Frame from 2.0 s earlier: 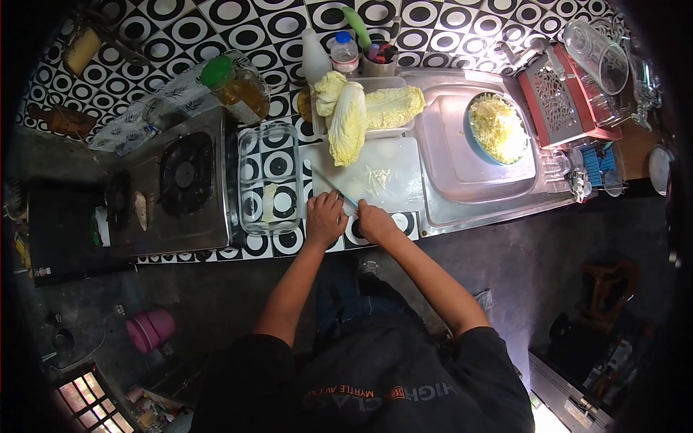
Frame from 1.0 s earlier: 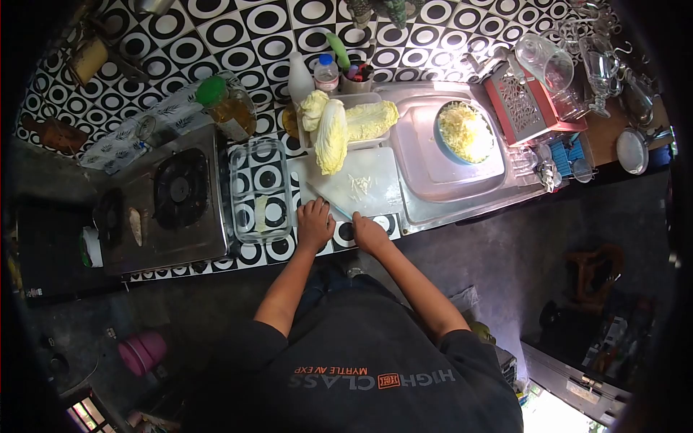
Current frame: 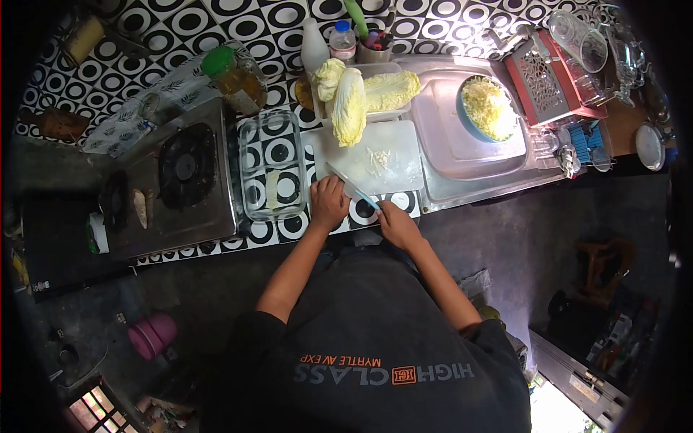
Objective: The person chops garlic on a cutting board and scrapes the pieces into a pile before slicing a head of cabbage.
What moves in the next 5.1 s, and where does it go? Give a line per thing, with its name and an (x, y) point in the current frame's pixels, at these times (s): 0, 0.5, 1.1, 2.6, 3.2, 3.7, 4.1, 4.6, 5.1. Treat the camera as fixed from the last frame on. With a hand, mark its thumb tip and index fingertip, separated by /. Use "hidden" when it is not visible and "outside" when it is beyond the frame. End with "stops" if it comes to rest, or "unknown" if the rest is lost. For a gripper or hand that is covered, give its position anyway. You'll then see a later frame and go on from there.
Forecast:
kitchen knife with light blue handle: (354, 187) (353, 187) (352, 185) (337, 173) (336, 167) (343, 181) stops
right hand: (378, 211)/(379, 207) (376, 214)/(375, 203) (378, 208)/(375, 200) (361, 195)/(359, 186) (360, 193)/(359, 178) (369, 206)/(368, 193) (371, 207)/(370, 195) (372, 205)/(370, 193) (373, 202)/(370, 190)

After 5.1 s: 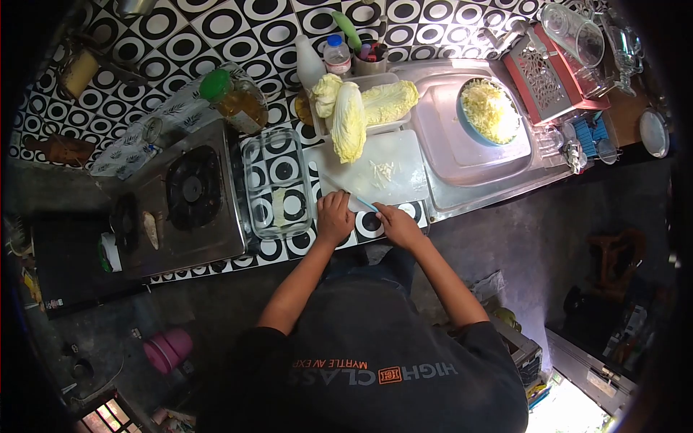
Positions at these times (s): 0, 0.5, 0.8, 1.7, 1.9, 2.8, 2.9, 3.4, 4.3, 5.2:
right hand: (378, 215)/(375, 204) (376, 210)/(373, 201) (375, 210)/(372, 200) (363, 207)/(361, 196) (377, 210)/(374, 198) (383, 224)/(379, 210) (384, 224)/(379, 210) (382, 224)/(376, 212) (376, 215)/(372, 203) (361, 209)/(356, 192)

